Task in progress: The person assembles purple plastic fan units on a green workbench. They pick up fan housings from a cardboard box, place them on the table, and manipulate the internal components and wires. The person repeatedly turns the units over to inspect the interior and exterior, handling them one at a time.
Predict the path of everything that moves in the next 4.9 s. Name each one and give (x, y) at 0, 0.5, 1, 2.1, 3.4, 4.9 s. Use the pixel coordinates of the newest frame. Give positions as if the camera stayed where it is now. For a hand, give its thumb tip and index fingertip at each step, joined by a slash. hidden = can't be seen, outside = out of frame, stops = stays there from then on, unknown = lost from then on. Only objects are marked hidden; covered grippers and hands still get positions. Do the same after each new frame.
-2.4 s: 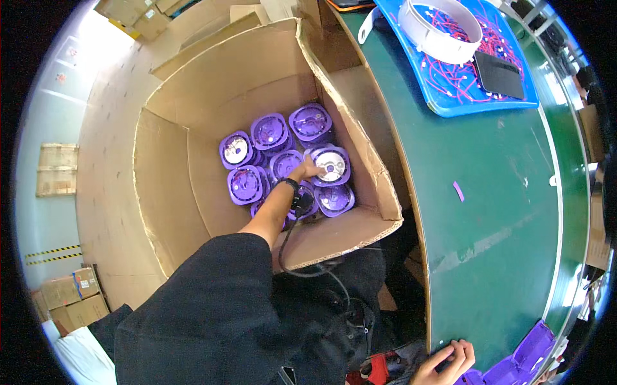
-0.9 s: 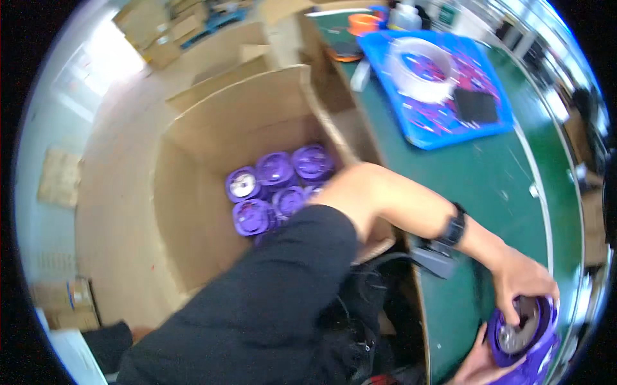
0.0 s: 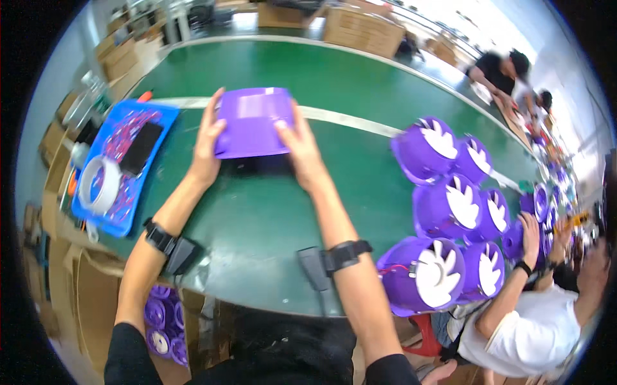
purple fan housing with white blades: (254, 123) (256, 105) (247, 117) (264, 113) (279, 125) (296, 112)
left hand: (219, 122)/(220, 91) (207, 119)/(212, 103) unknown
right hand: (274, 123)/(285, 99) (276, 116)/(302, 94) (252, 143)/(286, 100) (272, 127)/(315, 98) (294, 124)/(320, 94) (321, 111)/(338, 100)

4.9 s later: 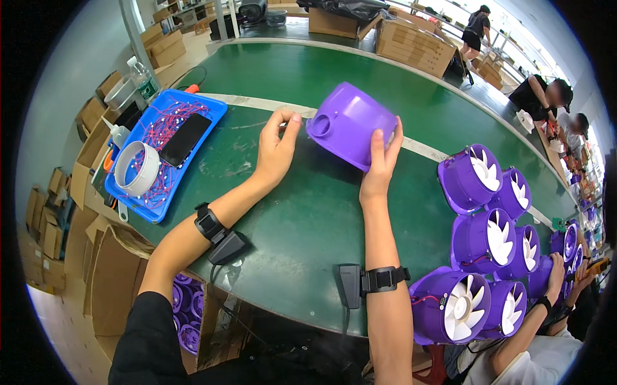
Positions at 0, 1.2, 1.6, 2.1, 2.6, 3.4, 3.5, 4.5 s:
purple fan housing with white blades: (353, 126) (304, 135) (330, 140) (349, 148) (339, 141) (339, 143) (339, 143) (334, 146)
left hand: (298, 118)/(300, 122) (273, 117)/(294, 109) (291, 116)/(315, 125) (335, 153)/(320, 116) (317, 128)/(311, 114) (313, 131)/(299, 101) (310, 129)/(299, 101) (305, 127)/(303, 112)
right hand: (379, 129)/(395, 118) (354, 136)/(323, 150) (381, 134)/(377, 117) (400, 135)/(377, 123) (359, 138)/(391, 112) (363, 135)/(394, 112) (363, 135)/(393, 112) (348, 144)/(389, 110)

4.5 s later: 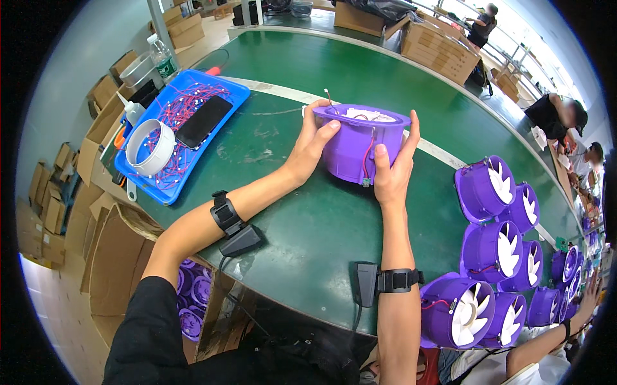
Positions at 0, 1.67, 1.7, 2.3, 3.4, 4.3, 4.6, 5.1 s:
purple fan housing with white blades: (360, 142) (375, 134) (373, 134) (367, 127) (359, 121) (370, 132) (365, 131) (363, 135)
left hand: (333, 120)/(330, 105) (356, 142)/(327, 92) (359, 147)/(329, 92) (334, 121)/(325, 94) (330, 112)/(324, 94) (335, 117)/(336, 102) (331, 113)/(331, 101) (346, 124)/(336, 99)
right hand: (376, 142)/(417, 112) (389, 134)/(427, 115) (392, 133)/(428, 115) (398, 134)/(414, 115) (370, 137)/(405, 112) (415, 133)/(412, 119) (392, 130)/(414, 110) (388, 130)/(412, 113)

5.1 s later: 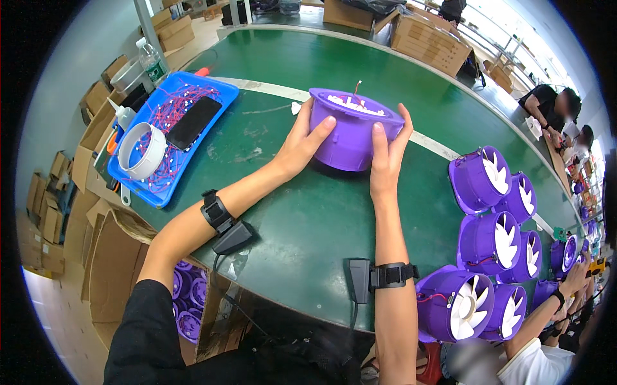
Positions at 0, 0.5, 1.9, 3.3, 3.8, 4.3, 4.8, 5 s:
left hand: (335, 118)/(324, 95) (336, 121)/(316, 90) (330, 125)/(318, 96) (312, 110)/(329, 114) (325, 115)/(336, 108) (322, 115)/(342, 114) (322, 113)/(348, 121) (316, 107)/(343, 114)
right hand: (377, 123)/(402, 105) (376, 125)/(399, 105) (366, 127)/(398, 104) (397, 130)/(397, 108) (392, 133)/(402, 107) (404, 137)/(409, 115) (408, 131)/(402, 119) (404, 133)/(400, 118)

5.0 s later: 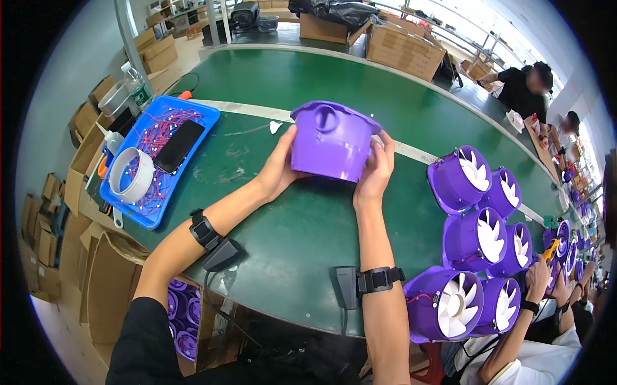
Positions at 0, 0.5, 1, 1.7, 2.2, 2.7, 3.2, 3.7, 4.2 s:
purple fan housing with white blades: (333, 141) (330, 138) (327, 134) (341, 137) (335, 136) (328, 134) (345, 129) (349, 128) (327, 135)
left hand: (292, 125)/(319, 130) (288, 122)/(316, 126) (284, 120)/(314, 126) (322, 169)/(307, 111) (298, 137)/(305, 122) (300, 139)/(300, 114) (313, 151)/(305, 109) (320, 187)/(328, 180) (293, 133)/(288, 113)
right hand: (379, 143)/(375, 129) (376, 141)/(372, 128) (365, 139)/(368, 122) (383, 140)/(375, 129) (372, 138)/(386, 120) (334, 161)/(376, 115) (373, 138)/(391, 124) (376, 138)/(393, 127) (336, 153)/(369, 125)

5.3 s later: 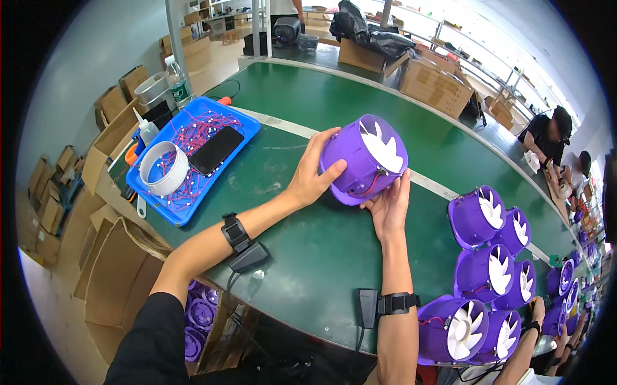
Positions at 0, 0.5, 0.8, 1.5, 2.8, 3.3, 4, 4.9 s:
purple fan housing with white blades: (364, 159) (373, 163) (372, 164) (352, 161) (367, 150) (375, 158) stops
left hand: (346, 163)/(338, 130) (352, 173)/(349, 136) (333, 152)/(342, 137) (316, 148)/(319, 132) unknown
right hand: (410, 169)/(380, 162) (420, 172)/(388, 159) (418, 171)/(390, 156) (381, 167)/(389, 156) (356, 172)/(401, 155) (364, 176)/(409, 158) stops

